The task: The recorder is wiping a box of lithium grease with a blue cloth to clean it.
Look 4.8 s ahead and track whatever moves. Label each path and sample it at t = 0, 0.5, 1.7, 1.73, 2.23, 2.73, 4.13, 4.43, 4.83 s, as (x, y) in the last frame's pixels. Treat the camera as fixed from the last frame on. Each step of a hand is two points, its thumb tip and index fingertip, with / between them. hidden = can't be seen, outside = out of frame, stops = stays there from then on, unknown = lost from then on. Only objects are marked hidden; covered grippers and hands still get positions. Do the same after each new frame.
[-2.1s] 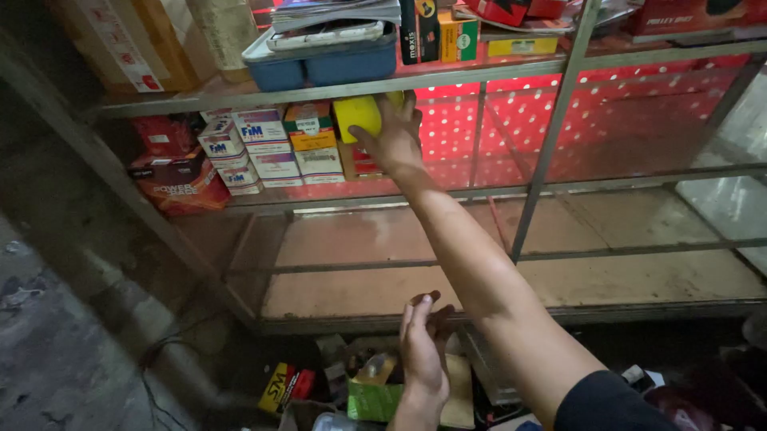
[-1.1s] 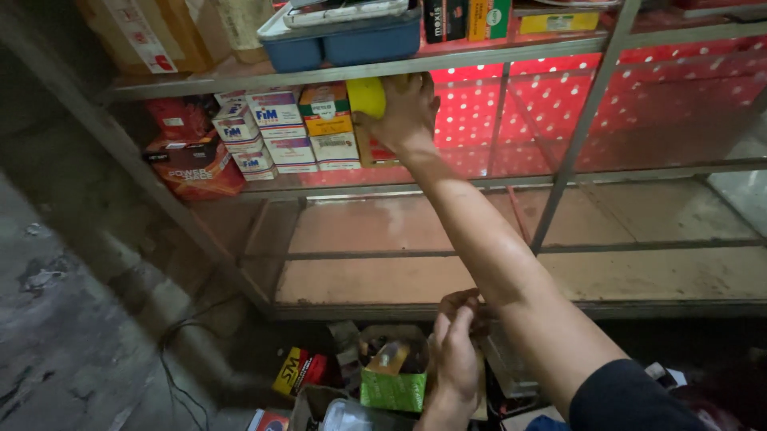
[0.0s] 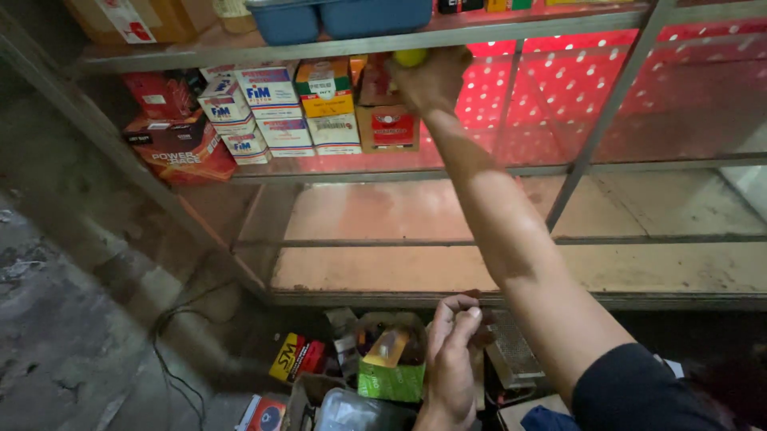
yellow box: (412, 57) (454, 52) hidden hidden hidden hidden hidden hidden hidden
blue cloth: (548, 420) (548, 420) (548, 420) (548, 420) (548, 420) (548, 420) (548, 420) (548, 420) (542, 397)
right hand: (385, 59)/(440, 27) (432, 48)/(458, 22) (419, 77)/(427, 66) (419, 78)/(427, 64) (429, 61)/(432, 56) (436, 86)/(440, 81) (635, 385)/(645, 379) (568, 416)/(569, 402) (563, 403)/(567, 400)

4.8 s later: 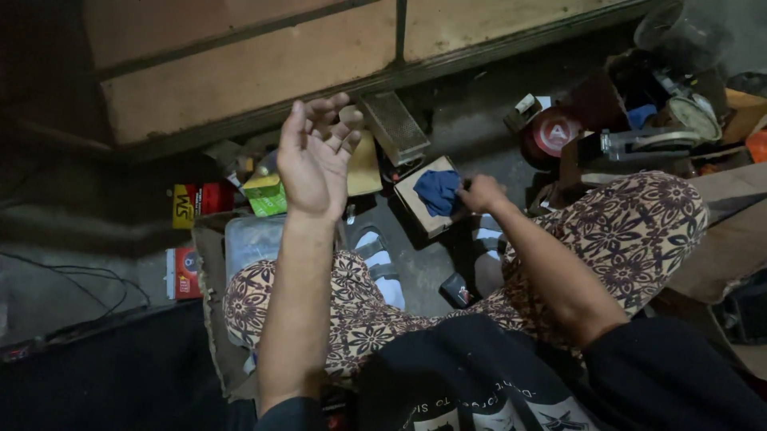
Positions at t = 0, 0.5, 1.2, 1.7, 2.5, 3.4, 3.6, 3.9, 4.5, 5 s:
blue cloth: (437, 190) (531, 167) (631, 119) (663, 130) (582, 158) (457, 184) (471, 176) (747, 209) (681, 160) (756, 182)
left hand: (291, 108)/(323, 104) (406, 134)/(404, 121) (466, 161)/(444, 129) (417, 151)/(423, 137) (385, 131)/(386, 128) (326, 107)/(360, 104) (304, 98)/(346, 79) (447, 181)/(439, 144) (456, 180)/(457, 182) (416, 158)/(439, 140)
right hand: (456, 190)/(461, 186) (497, 118)/(491, 117) (513, 94)/(501, 61) (537, 102)/(545, 45) (530, 111)/(545, 99) (428, 198)/(416, 188) (472, 154)/(454, 136) (564, 91)/(554, 59) (571, 101)/(573, 61) (600, 100)/(600, 56)

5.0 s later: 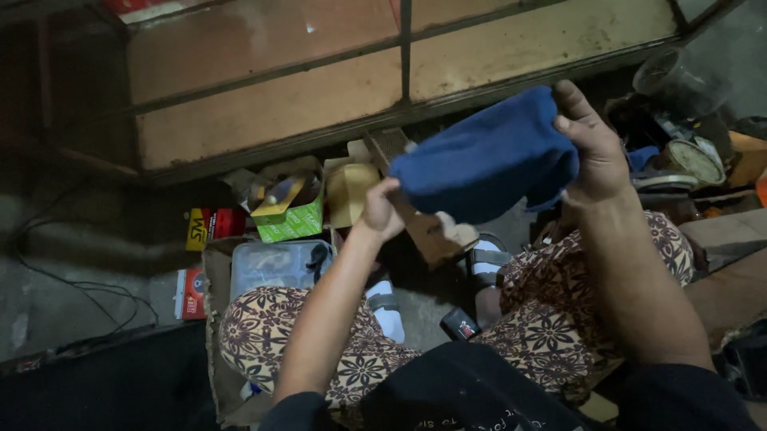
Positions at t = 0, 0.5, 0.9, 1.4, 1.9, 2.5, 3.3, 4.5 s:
blue cloth: (485, 159) (431, 149) (434, 157) (418, 159) (434, 154) (439, 237) (413, 194) (425, 178)
left hand: (403, 175)/(425, 159) (377, 158)/(359, 120) (361, 168)/(343, 121) (330, 144)/(314, 113) (351, 160)/(347, 145) (358, 247)/(369, 238) (405, 193)/(404, 181) (386, 175)/(385, 161)
right hand: (559, 124)/(557, 86) (536, 113)/(542, 89) (524, 124)/(515, 106) (512, 141)/(502, 127) (520, 138)/(522, 119) (514, 201)/(502, 189) (447, 220)/(446, 189) (471, 187)/(480, 174)

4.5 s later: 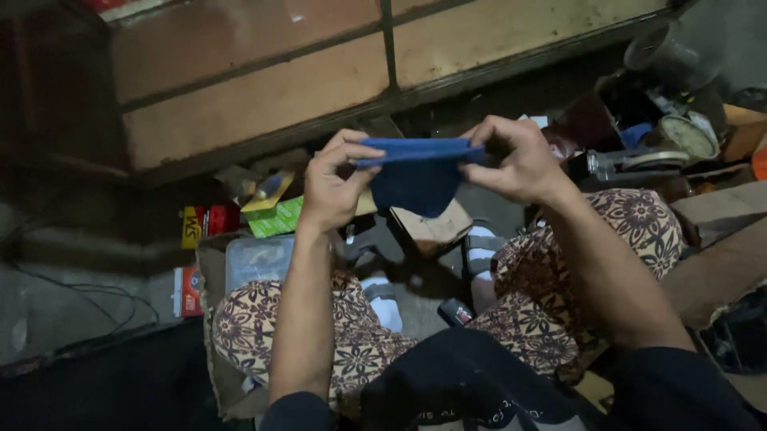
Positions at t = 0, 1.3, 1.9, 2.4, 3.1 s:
blue cloth: (417, 170) (410, 175) (403, 191) (415, 185) (521, 97)
left hand: (378, 168)/(377, 155) (395, 188)/(377, 192) (398, 167)/(380, 132) (390, 151)/(373, 128) (398, 192)/(397, 180)
right hand: (464, 177)/(473, 163) (421, 200)/(409, 146) (403, 215)/(394, 182) (439, 204)/(410, 160) (543, 114)/(520, 74)

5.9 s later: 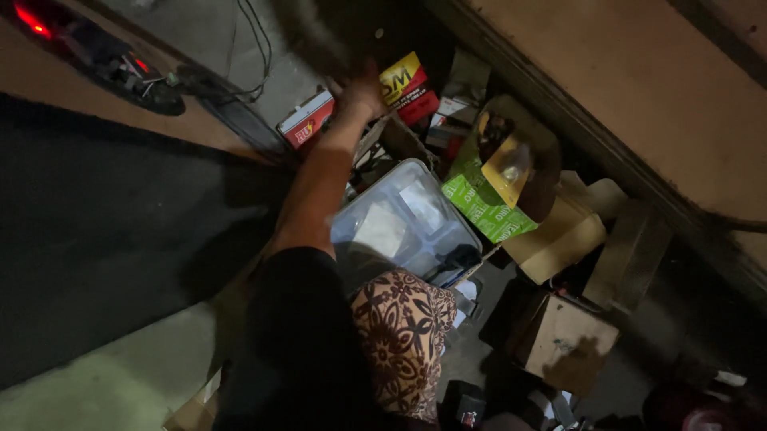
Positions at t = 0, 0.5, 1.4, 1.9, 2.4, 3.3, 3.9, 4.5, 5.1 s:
yellow and red SM lithium grease box: (405, 89) (409, 82) (646, 81) outside (728, 421) (629, 365) (641, 381) (635, 384) (635, 374)
left hand: (389, 105)/(374, 70) (393, 101)/(388, 70) (617, 58)/(603, 36) outside (729, 376)/(699, 339) (607, 297)/(652, 316) (627, 323)/(675, 345) (628, 329)/(666, 354) (630, 324)/(672, 351)

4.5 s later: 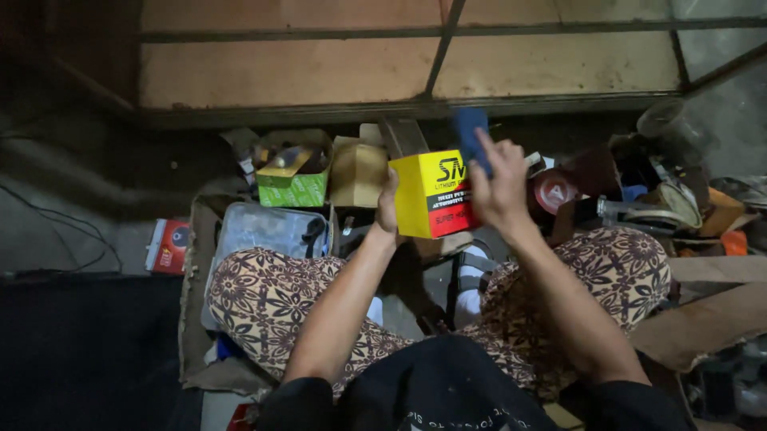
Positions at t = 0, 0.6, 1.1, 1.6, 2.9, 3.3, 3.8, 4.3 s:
blue cloth: (473, 139) (448, 161) (454, 165) (516, 141) (426, 179) (508, 160) (471, 157) (466, 155)
yellow and red SM lithium grease box: (436, 194) (426, 189) (432, 205) (441, 205) (435, 191) (421, 177) (416, 175) (423, 194)
left hand: (391, 170)/(431, 163) (383, 166)/(427, 159) (395, 173)/(433, 175) (389, 173)/(435, 168) (389, 167)/(425, 159) (365, 163)/(408, 143) (367, 165)/(405, 147) (382, 171)/(422, 162)
right hand: (466, 172)/(469, 135) (443, 202)/(438, 167) (450, 197)/(449, 162) (504, 168)/(521, 132) (445, 211)/(445, 175) (512, 186)/(516, 155) (466, 187)/(473, 160) (458, 189)/(468, 158)

